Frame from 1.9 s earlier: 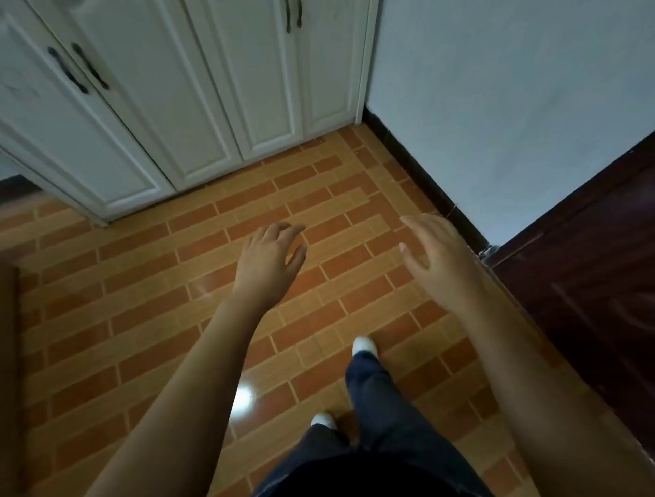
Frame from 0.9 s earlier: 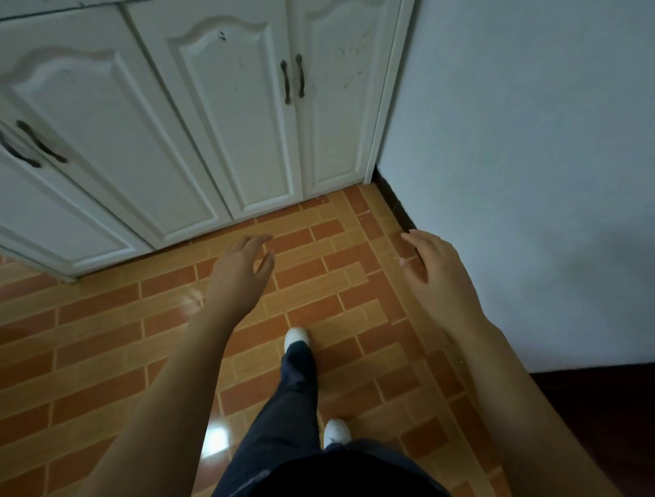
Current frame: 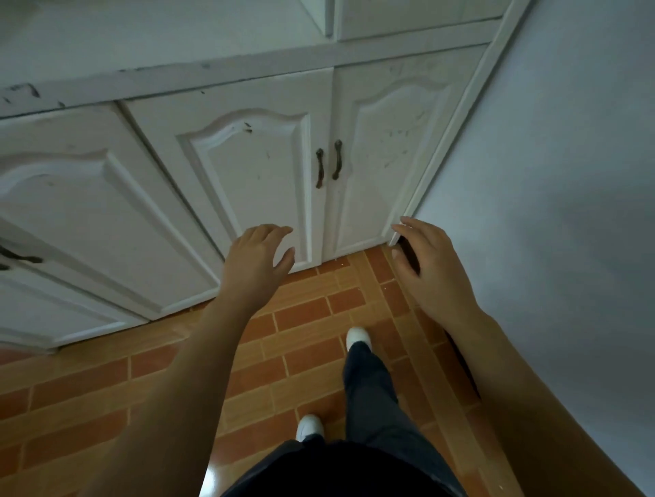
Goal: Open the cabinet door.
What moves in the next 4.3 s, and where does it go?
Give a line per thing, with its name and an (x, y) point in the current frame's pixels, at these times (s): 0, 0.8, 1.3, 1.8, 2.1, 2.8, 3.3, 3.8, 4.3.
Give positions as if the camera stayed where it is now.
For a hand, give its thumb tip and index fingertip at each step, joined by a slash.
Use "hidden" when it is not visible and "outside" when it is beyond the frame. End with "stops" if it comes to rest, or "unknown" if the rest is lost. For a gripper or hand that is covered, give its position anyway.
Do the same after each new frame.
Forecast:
white glass-paneled cabinet door: (420, 14) (420, 14) (420, 14) (420, 14) (420, 14) outside outside outside outside
left hand: (290, 248)/(286, 229) (305, 154)/(293, 141) (315, 84)/(302, 61) outside outside (318, 11)/outside (323, 35)/outside (322, 40)/outside (322, 40)/outside
right hand: (395, 249)/(392, 223) (375, 114)/(363, 105) (395, 44)/(383, 24) outside outside outside outside outside outside

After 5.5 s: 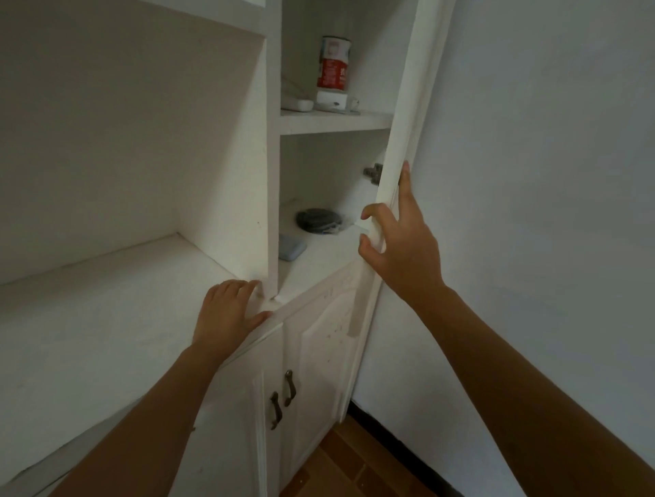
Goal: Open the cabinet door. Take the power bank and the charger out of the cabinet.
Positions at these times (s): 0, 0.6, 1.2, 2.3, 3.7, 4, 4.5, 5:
white glass-paneled cabinet door: (409, 118) (451, 135) (493, 141) (512, 137) (442, 173) stops
left hand: (269, 312)/(255, 285) (379, 320)/(387, 275) (455, 315)/(461, 267) (498, 268)/(503, 235) (328, 265)/(316, 248) (308, 258)/(296, 243) (305, 246)/(274, 235) (303, 247)/(268, 237)
right hand: (355, 230)/(363, 218) (412, 242)/(425, 194) (518, 249)/(546, 200) (570, 239)/(587, 200) (385, 250)/(376, 231) (368, 242)/(361, 226) (348, 247)/(339, 233) (349, 246)/(339, 233)

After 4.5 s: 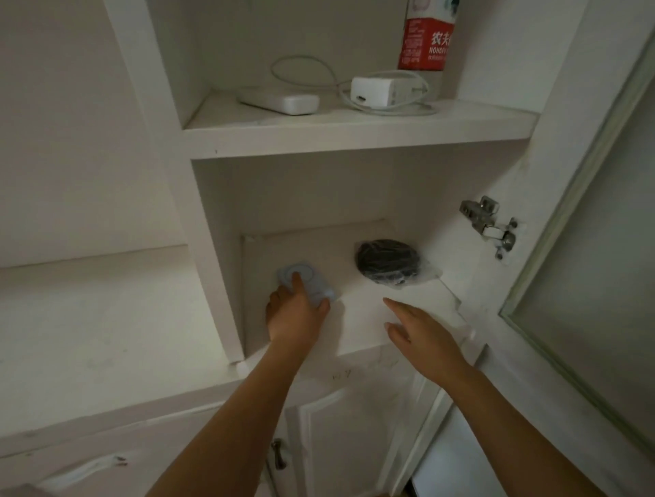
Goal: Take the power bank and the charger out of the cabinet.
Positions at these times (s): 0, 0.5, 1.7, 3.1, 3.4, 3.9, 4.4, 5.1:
light blue power bank: (307, 285) (306, 280) (321, 275) (306, 248) (308, 247) (316, 254) (351, 313) outside
white charger with cable: (385, 91) (385, 91) (385, 91) (369, 91) (375, 84) (457, 34) (518, 187) outside
left hand: (326, 297)/(295, 271) (332, 295)/(291, 271) (357, 307)/(313, 253) (335, 277)/(300, 225) (335, 277)/(302, 225) (344, 293)/(313, 235) (388, 361)/(345, 295) outside
right hand: (385, 321)/(384, 292) (388, 320)/(386, 292) (429, 255)/(421, 211) (349, 97)/(370, 76) (353, 97)/(375, 65) (419, 45)/outside (492, 190)/(510, 158) outside/(386, 496)

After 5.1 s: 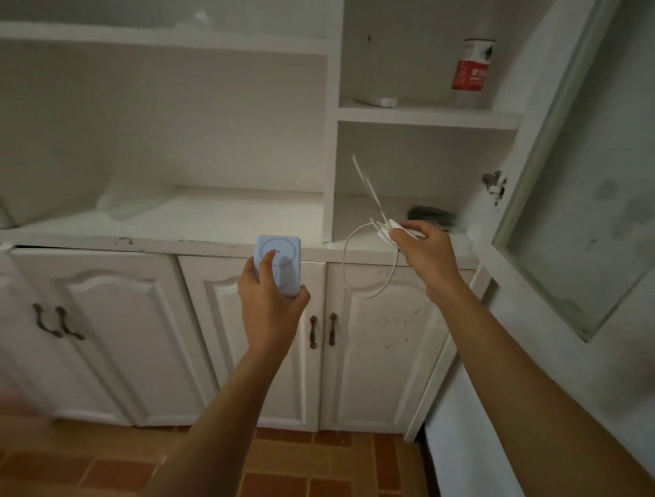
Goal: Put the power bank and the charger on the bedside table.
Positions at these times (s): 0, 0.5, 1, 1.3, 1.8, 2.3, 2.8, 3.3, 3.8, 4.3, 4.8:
light blue power bank: (278, 264) outside hidden hidden hidden hidden hidden hidden hidden hidden hidden
white charger with cable: (399, 232) (149, 288) outside hidden hidden hidden hidden hidden hidden hidden hidden
left hand: (302, 287)/(269, 249) (19, 385)/outside unknown
right hand: (388, 227)/(393, 222) (135, 280)/(144, 271) outside unknown

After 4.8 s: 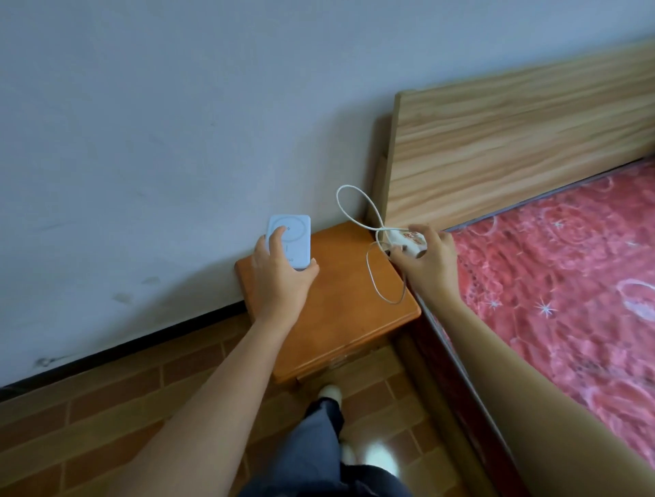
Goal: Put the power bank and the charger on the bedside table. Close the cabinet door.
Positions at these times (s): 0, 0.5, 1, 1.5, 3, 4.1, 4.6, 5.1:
light blue power bank: (290, 240) (323, 213) (333, 236) (322, 258) (328, 263) stops
white charger with cable: (404, 242) (403, 213) (392, 230) (372, 250) (369, 255) (375, 251) stops
left hand: (312, 259)/(284, 229) (338, 232)/(311, 208) (347, 249)/(322, 233) (337, 267)/(314, 255) (344, 275)/(319, 262) (321, 197)/(311, 185) (310, 144)/(297, 125) (190, 187)/(165, 170)
right hand: (390, 247)/(406, 227) (393, 216)/(403, 201) (384, 234)/(390, 220) (365, 253)/(370, 242) (366, 257)/(372, 241) (378, 178)/(376, 165) (403, 103)/(394, 93) (297, 105)/(280, 85)

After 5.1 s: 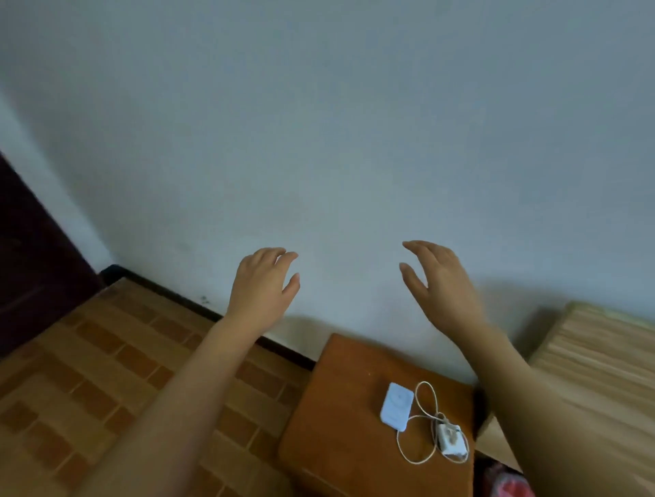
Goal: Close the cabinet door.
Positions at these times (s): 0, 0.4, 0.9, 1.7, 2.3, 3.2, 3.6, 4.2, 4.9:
left hand: (295, 271)/(294, 252) (16, 329)/(11, 303) outside unknown
right hand: (402, 263)/(404, 242) (157, 270)/(154, 244) outside outside outside unknown

